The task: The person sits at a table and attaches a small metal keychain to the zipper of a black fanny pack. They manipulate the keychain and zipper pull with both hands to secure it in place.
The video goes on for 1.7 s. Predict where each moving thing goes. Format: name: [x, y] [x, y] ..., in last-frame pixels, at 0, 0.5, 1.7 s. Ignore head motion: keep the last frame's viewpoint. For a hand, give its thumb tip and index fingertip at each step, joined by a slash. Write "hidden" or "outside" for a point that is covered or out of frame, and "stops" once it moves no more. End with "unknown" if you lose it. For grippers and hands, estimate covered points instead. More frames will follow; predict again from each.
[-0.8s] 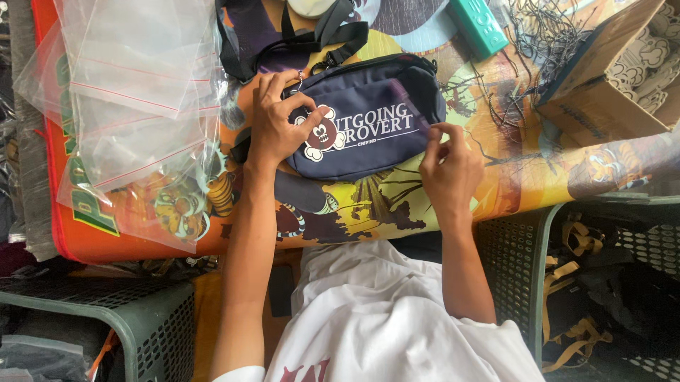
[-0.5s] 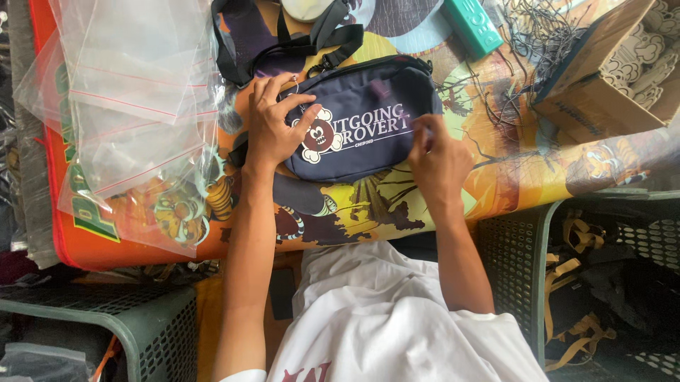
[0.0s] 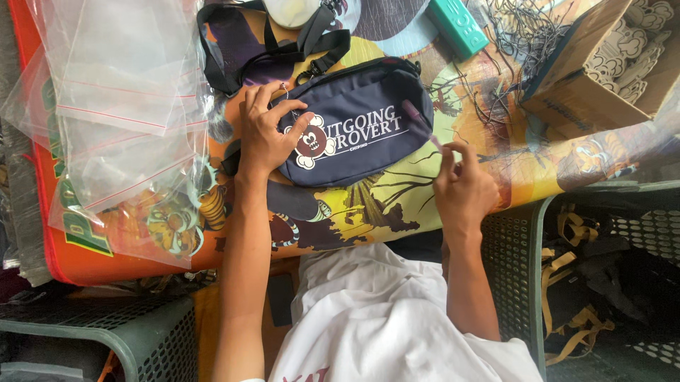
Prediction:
purple toothbrush: [427, 132] [413, 155] [478, 154]
left hand: [314, 113]/[304, 108] [314, 111]/[304, 110] [255, 115]/[253, 104]
right hand: [444, 154]/[439, 151] [432, 166]/[426, 161] [326, 68]/[314, 56]

